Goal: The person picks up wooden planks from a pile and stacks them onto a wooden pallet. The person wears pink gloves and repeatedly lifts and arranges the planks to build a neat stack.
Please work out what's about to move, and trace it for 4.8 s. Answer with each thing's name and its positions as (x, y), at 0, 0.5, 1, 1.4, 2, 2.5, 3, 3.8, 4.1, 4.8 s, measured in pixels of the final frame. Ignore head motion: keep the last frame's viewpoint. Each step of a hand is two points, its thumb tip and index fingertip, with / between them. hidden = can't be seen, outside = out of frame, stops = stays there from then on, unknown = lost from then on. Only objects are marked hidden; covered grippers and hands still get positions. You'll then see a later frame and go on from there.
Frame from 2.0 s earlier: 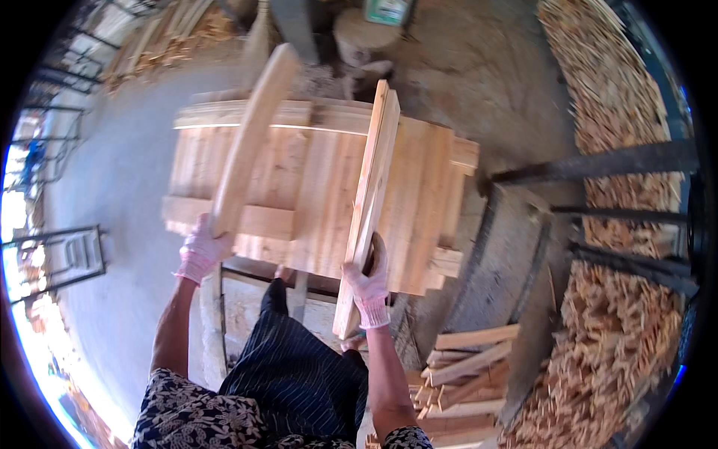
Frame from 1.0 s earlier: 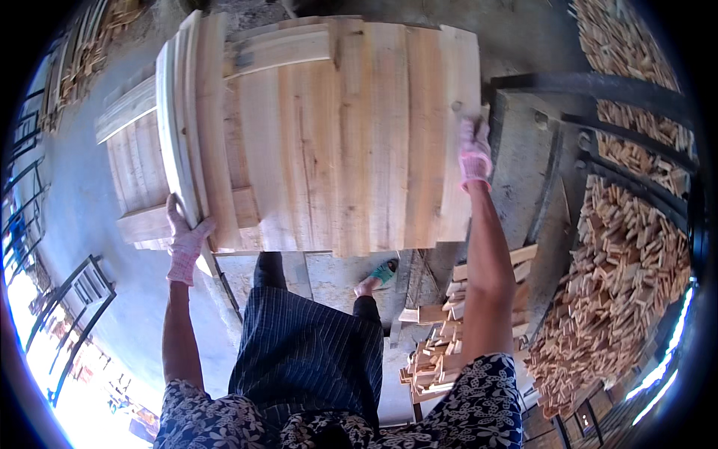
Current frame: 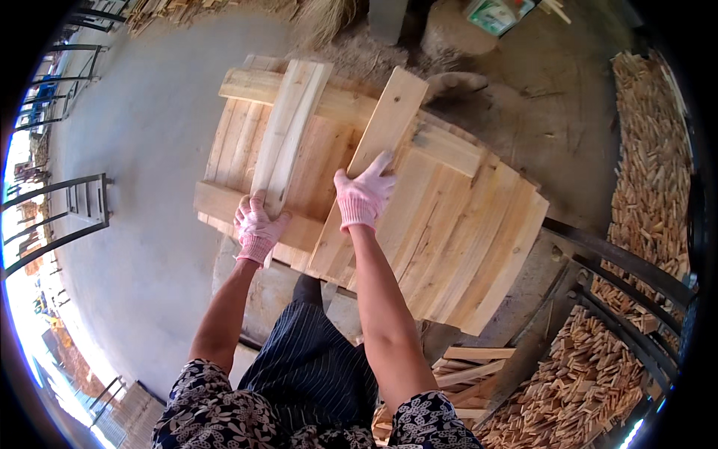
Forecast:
bundle of tan planks with a small knot: (370, 168) (470, 195) (472, 195) (468, 190) (471, 193) (482, 185) stops
bundle of pale planks: (280, 152) (284, 153) (273, 153) (285, 157) (277, 153) (343, 329) (389, 312) (428, 283) (426, 283) (448, 291)
left hand: (284, 218)/(257, 192) (298, 170)/(274, 132) (291, 177)/(270, 136) (297, 175)/(275, 139) (294, 172)/(270, 137) (344, 329)/(345, 318) (388, 310)/(389, 308) (338, 272)/(346, 240) (321, 255)/(331, 212) (289, 223)/(303, 181)
right hand: (342, 174)/(389, 154) (481, 219)/(467, 182) (481, 209)/(463, 178) (480, 209)/(460, 182) (479, 208)/(455, 179) (498, 276)/(508, 269) (498, 277)/(510, 267) (463, 313)/(462, 291) (460, 316)/(459, 293) (487, 288)/(488, 289)

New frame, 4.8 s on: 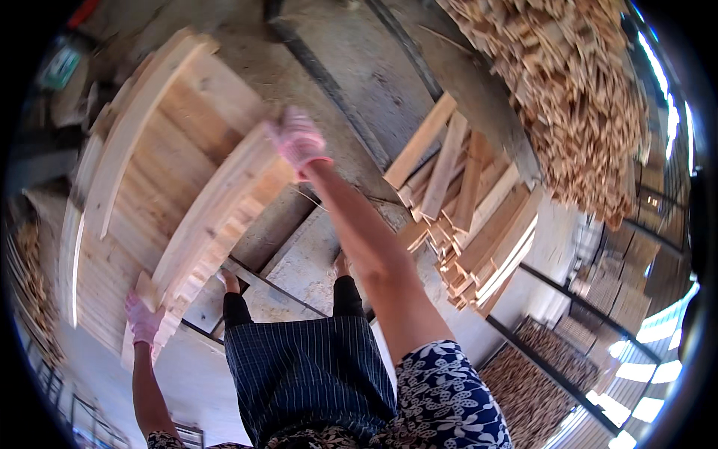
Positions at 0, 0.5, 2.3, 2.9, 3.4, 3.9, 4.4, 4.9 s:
plank bundle with a dark knot near one end: hidden hidden hidden (485, 219) (485, 219) (485, 219) (481, 203) (453, 296)
bundle of light tan planks: hidden hidden hidden (511, 229) (511, 229) (511, 229) (505, 246) (504, 247)
left hand: (160, 310)/(130, 287) (240, 324)/(221, 296) (382, 301)/(362, 289) (300, 358)/(284, 347) (378, 338)/(364, 320) (463, 273)/(457, 240) (454, 254)/(446, 231) (445, 339)/(433, 317)
right hand: (266, 125)/(282, 118) (450, 218)/(469, 209) (429, 273)/(426, 266) (406, 354)/(407, 345) (448, 310)/(451, 300) (491, 239)/(507, 238) (480, 271)/(492, 269) (493, 267)/(486, 265)

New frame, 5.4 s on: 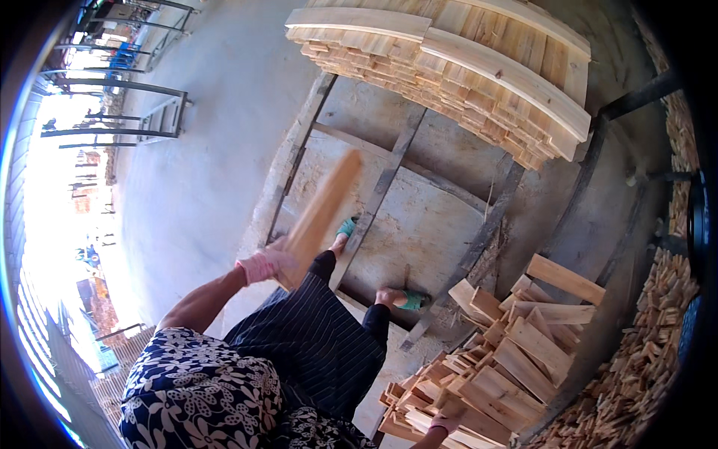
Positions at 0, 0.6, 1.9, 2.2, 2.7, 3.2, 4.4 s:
plank bundle with a dark knot near one end: (317, 219) (306, 163) (339, 166) (330, 148) (341, 111) stops
bundle of light tan planks: (482, 406) (446, 289) (445, 180) (453, 170) (460, 155) (461, 157) (433, 145)
left hand: (289, 263)/(290, 247) (287, 198)/(290, 186) (349, 180)/(333, 157) (334, 165)/(334, 137) (340, 123)/(361, 105) (343, 124)/(364, 108) (346, 126)/(368, 111)
right hand: (456, 404)/(461, 404) (409, 333)/(424, 337) (444, 198)/(455, 167) (453, 193)/(462, 158) (464, 174)/(465, 141) (466, 176)/(467, 143) (400, 150)/(403, 119)

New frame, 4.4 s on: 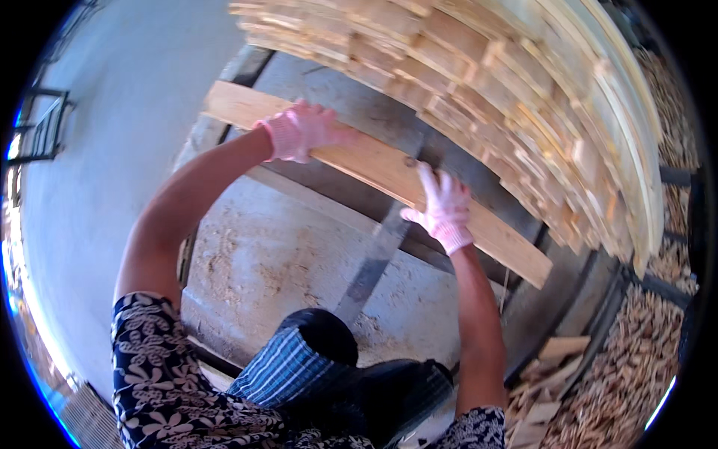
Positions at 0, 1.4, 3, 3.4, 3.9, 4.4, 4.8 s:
plank bundle with a dark knot near one end: (314, 135) (352, 185) stops
bundle of light tan planks: (485, 230) (520, 274) stops
left hand: (313, 163)/(360, 138) (404, 189)/(435, 156) outside outside outside outside outside
right hand: (408, 216)/(425, 165) (512, 438)/(526, 444) outside/(491, 448) outside outside outside outside

